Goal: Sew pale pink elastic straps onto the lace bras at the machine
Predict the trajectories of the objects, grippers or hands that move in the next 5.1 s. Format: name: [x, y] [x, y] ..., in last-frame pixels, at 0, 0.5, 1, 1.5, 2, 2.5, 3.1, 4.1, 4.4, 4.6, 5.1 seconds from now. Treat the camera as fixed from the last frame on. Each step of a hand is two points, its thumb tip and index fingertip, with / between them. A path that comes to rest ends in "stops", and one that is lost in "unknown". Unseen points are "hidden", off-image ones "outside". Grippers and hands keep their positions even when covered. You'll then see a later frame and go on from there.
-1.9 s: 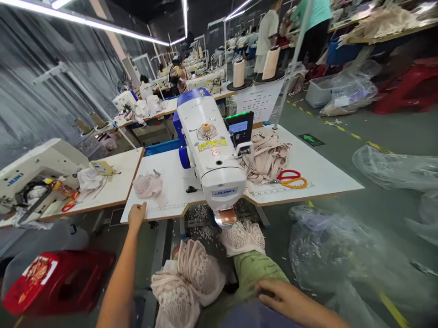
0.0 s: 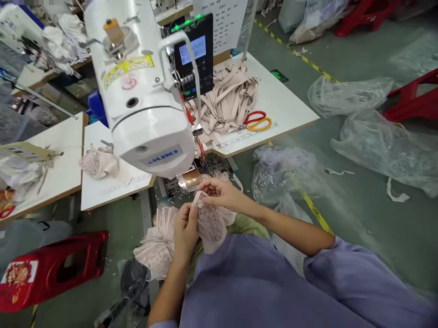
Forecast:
pale pink lace bra: [211, 223] [213, 217] [217, 209] [231, 203] [224, 206] [222, 207] [224, 213] [225, 211] [224, 210] stops
pale pink elastic strap: hidden hidden hidden hidden [205, 79] [202, 79] [203, 85] [200, 85] [200, 84] [206, 124] [213, 168]
left hand: [194, 204]/[199, 211] [196, 203]/[201, 210] [209, 203]/[209, 208] [216, 199]/[215, 204] [203, 201]/[202, 195] [203, 205]/[205, 201] [207, 207]/[209, 203] [207, 206]/[207, 202] [205, 204]/[206, 200] [199, 202]/[200, 197] [210, 192]/[215, 189]
right hand: [202, 199]/[197, 188] [206, 196]/[204, 187] [211, 188]/[214, 186] [221, 79]/[224, 88] [194, 84]/[192, 89] [193, 87]/[186, 81] [198, 89]/[185, 75] [196, 99]/[191, 98] [192, 92]/[190, 97] [204, 114]/[196, 127] [207, 168]/[207, 170]

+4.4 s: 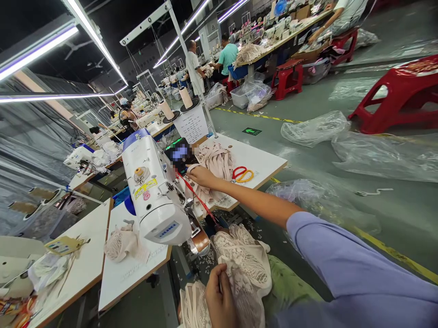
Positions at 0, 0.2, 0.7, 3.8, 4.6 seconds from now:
pale pink lace bra: [244, 276] [242, 276] [236, 274] [213, 257] [211, 257]
pale pink elastic strap: [193, 169] [202, 194] [218, 229] hidden hidden
left hand: [222, 270]/[225, 267] [215, 269]/[217, 263] [221, 254]/[226, 250] [200, 252]/[204, 247] [197, 254]/[200, 248]
right hand: [189, 175]/[189, 177] [199, 189]/[196, 197] [211, 230]/[214, 232] [197, 223]/[198, 221] [197, 222]/[198, 219]

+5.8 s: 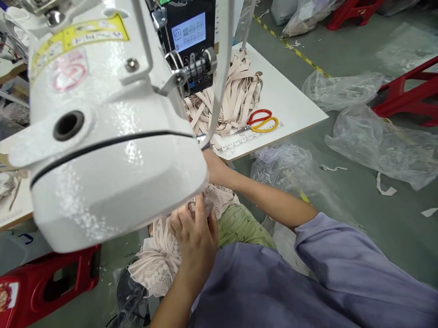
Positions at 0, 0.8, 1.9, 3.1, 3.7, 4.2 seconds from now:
pale pink lace bra: [209, 200] [209, 202] [199, 215] [209, 222] [209, 234] [211, 248]
pale pink elastic strap: hidden hidden hidden [251, 179] [208, 232] [201, 231]
left hand: [208, 212]/[200, 193] [205, 213]/[194, 195] [179, 210]/[180, 228] [163, 224]/[164, 222] [203, 239]/[201, 224] [200, 236]/[204, 241]

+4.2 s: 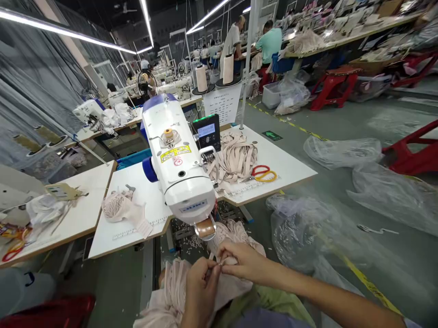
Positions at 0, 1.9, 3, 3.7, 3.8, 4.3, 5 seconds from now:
pale pink lace bra: [227, 281] [232, 286] [229, 263] [226, 260] [226, 252] [223, 246] [224, 247]
pale pink elastic strap: [218, 261] [216, 270] [227, 252] [215, 237] [212, 229] [212, 227] [215, 226]
right hand: [223, 270]/[219, 261] [221, 275]/[220, 279] [227, 256]/[223, 261] [216, 238]/[215, 242] [214, 231]/[215, 236] [213, 228]/[212, 229] [220, 230]/[212, 218]

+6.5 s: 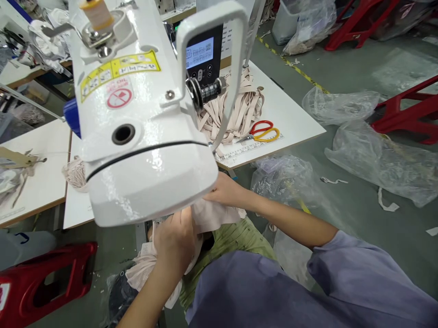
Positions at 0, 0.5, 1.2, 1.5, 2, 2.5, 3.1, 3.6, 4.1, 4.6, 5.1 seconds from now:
pale pink lace bra: [214, 214] [210, 214] [182, 267] [188, 243] [196, 242] [200, 236] [215, 229] [198, 234] [198, 234] [198, 232] [206, 229]
pale pink elastic strap: hidden hidden [165, 236] [163, 237] [182, 227] [187, 224] [188, 228] [186, 227] [183, 223] [182, 221] [175, 220]
red and yellow scissors: [260, 133] [260, 133] [260, 133] [260, 133] [260, 133] [260, 133] [266, 152] [215, 240] [221, 242] [208, 242] [238, 212]
left hand: [185, 215]/[188, 203] [183, 214]/[182, 206] [162, 254]/[169, 255] [170, 235]/[169, 235] [180, 234]/[187, 235] [186, 227]/[190, 235] [187, 229]/[192, 236] [184, 232]/[192, 234] [180, 229]/[185, 239] [181, 230]/[187, 235] [176, 229]/[178, 223]
right hand: [200, 190]/[187, 185] [200, 192]/[195, 179] [165, 262]/[158, 238] [181, 228]/[183, 226] [192, 241]/[188, 228] [199, 226]/[193, 227] [267, 155]/[264, 146] [221, 247]/[211, 232] [229, 248]/[219, 231] [215, 245]/[207, 230] [240, 207]/[235, 198]

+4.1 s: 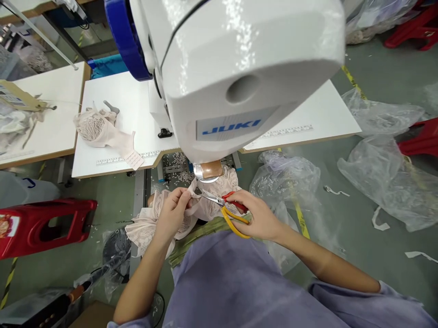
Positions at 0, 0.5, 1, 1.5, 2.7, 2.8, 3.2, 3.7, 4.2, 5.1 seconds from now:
pale pink lace bra: [205, 199] [205, 198] [213, 197] [212, 201] [225, 176] [225, 175] [226, 176] [227, 177] [221, 179] [228, 171]
pale pink elastic strap: [192, 187] [191, 185] [184, 184] hidden hidden hidden hidden hidden hidden hidden
red and yellow scissors: [228, 209] [216, 205] [251, 185] [287, 118] stops
left hand: [188, 191]/[191, 202] [189, 193]/[193, 199] [184, 191]/[185, 188] [197, 196]/[198, 200] [204, 176]/[205, 170] [204, 176]/[205, 170] [205, 176]/[206, 168] [204, 177]/[204, 169] [199, 176]/[200, 171] [220, 181]/[221, 177]
right hand: [231, 218]/[224, 202] [218, 213]/[212, 199] [250, 184]/[245, 176] [226, 208]/[220, 199] [213, 142]/[209, 141] [213, 142]/[209, 141] [214, 141]/[208, 140] [213, 141]/[208, 141] [210, 143]/[206, 143] [217, 138]/[216, 142]

